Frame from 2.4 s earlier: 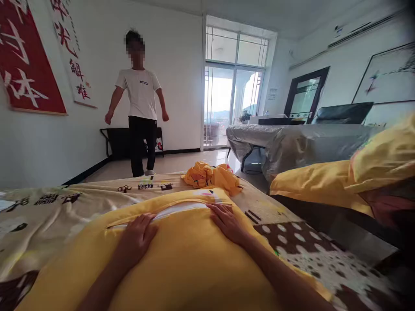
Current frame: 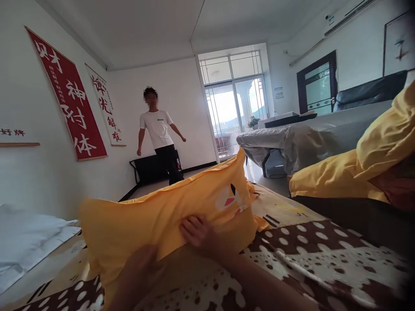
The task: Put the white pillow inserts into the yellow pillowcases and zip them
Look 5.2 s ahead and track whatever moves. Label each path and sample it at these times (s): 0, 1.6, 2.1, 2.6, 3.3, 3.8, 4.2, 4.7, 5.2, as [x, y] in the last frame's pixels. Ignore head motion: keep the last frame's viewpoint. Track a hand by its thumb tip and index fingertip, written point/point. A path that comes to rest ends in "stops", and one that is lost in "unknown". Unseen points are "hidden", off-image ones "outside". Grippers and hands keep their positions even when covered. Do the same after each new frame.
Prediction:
pillow in yellow pillowcase: [170, 223] [162, 233] [187, 250] [197, 259] [202, 268] [199, 250] [196, 242] [197, 236] [198, 235]
right hand: [183, 231]/[176, 226] [231, 184]/[233, 184] [225, 210]/[227, 209] [228, 207]/[236, 211] [246, 210]/[248, 214] [240, 205]/[243, 208] unknown

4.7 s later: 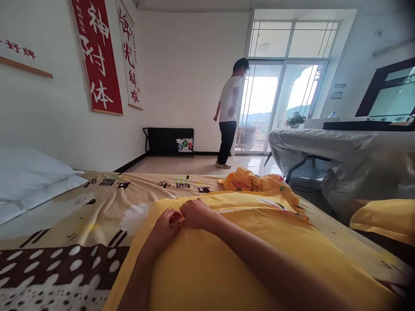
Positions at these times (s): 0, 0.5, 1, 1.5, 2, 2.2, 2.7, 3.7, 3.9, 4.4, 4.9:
pillow in yellow pillowcase: [237, 251] [241, 250] [243, 254] [241, 252] [240, 248] [240, 249] [241, 248] [229, 269] [228, 269] [226, 266] [225, 258]
left hand: [181, 223]/[182, 219] [176, 221]/[178, 222] [173, 220]/[174, 221] [173, 224]/[177, 223] [173, 216]/[177, 216] [174, 216]/[180, 218] [173, 218]/[177, 221] [181, 216]/[183, 219] [180, 215]/[182, 218] [177, 210]/[180, 215] [177, 209]/[179, 214]
right hand: [186, 222]/[186, 221] [182, 218]/[182, 222] [185, 220]/[183, 224] [179, 221]/[182, 225] [181, 220]/[182, 223] [180, 217]/[181, 219] [181, 216]/[183, 218] [190, 216]/[191, 220] [186, 214]/[192, 217] [186, 213]/[187, 214] [199, 212]/[199, 216]

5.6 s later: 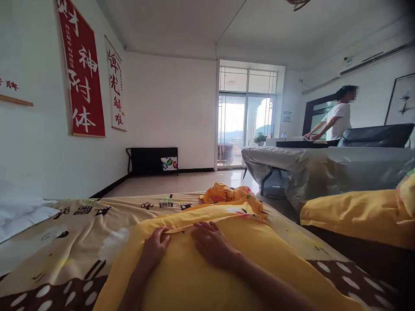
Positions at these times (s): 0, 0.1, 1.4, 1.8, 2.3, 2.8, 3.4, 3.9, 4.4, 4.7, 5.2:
pillow in yellow pillowcase: [204, 257] [207, 256] [219, 295] [218, 306] [211, 306] [197, 293] [186, 293] [182, 292] [179, 288] [193, 292] [215, 287]
left hand: [167, 236]/[169, 230] [167, 235]/[168, 230] [193, 289]/[179, 309] outside [191, 305]/outside [184, 293]/outside [189, 302]/outside outside unknown
right hand: [197, 243]/[192, 238] [217, 242]/[207, 229] [267, 282]/[259, 284] [323, 257]/[311, 254] [326, 263]/[318, 265] [321, 254]/[314, 254] [320, 241]/[320, 244] [322, 246]/[322, 247] [327, 272]/[321, 274] [318, 265]/[317, 270] [289, 306]/[284, 305]

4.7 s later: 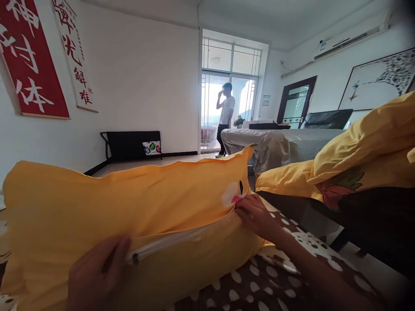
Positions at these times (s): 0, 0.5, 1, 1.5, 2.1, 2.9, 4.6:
pillow in yellow pillowcase: [139, 233] [157, 229] [168, 232] [168, 232] [163, 232] [154, 229] [144, 219]
left hand: [126, 240]/[126, 244] [133, 229]/[132, 236] [132, 224]/[129, 238] [131, 224]/[129, 238] [130, 233]/[131, 237] [188, 242]/[194, 238] unknown
right hand: [238, 209]/[238, 212] [208, 233]/[202, 231] [143, 234]/[143, 240] [159, 230]/[157, 239] [193, 230]/[188, 234] [208, 261]/[199, 258] [195, 213]/[193, 217]

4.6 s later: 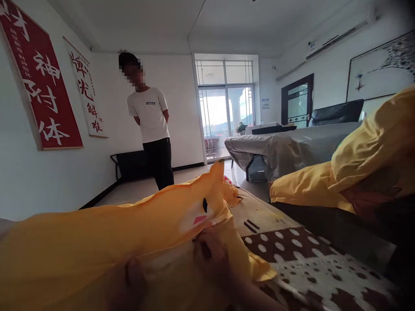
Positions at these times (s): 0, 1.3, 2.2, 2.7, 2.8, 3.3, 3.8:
pillow in yellow pillowcase: [139, 255] [154, 251] [154, 252] [154, 252] stops
right hand: [198, 242]/[195, 248] [198, 226]/[195, 229] [206, 222]/[207, 228] [214, 219]/[216, 224] [216, 219]/[217, 223] [218, 215]/[220, 220] [220, 211]/[221, 209]

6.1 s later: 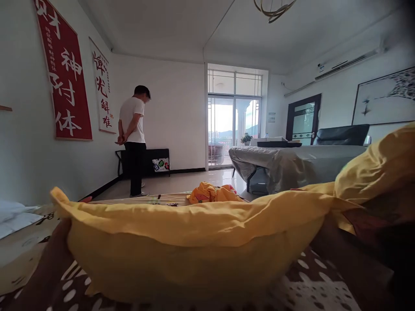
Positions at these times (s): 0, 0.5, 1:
pillow in yellow pillowcase: hidden [163, 230] [192, 295]

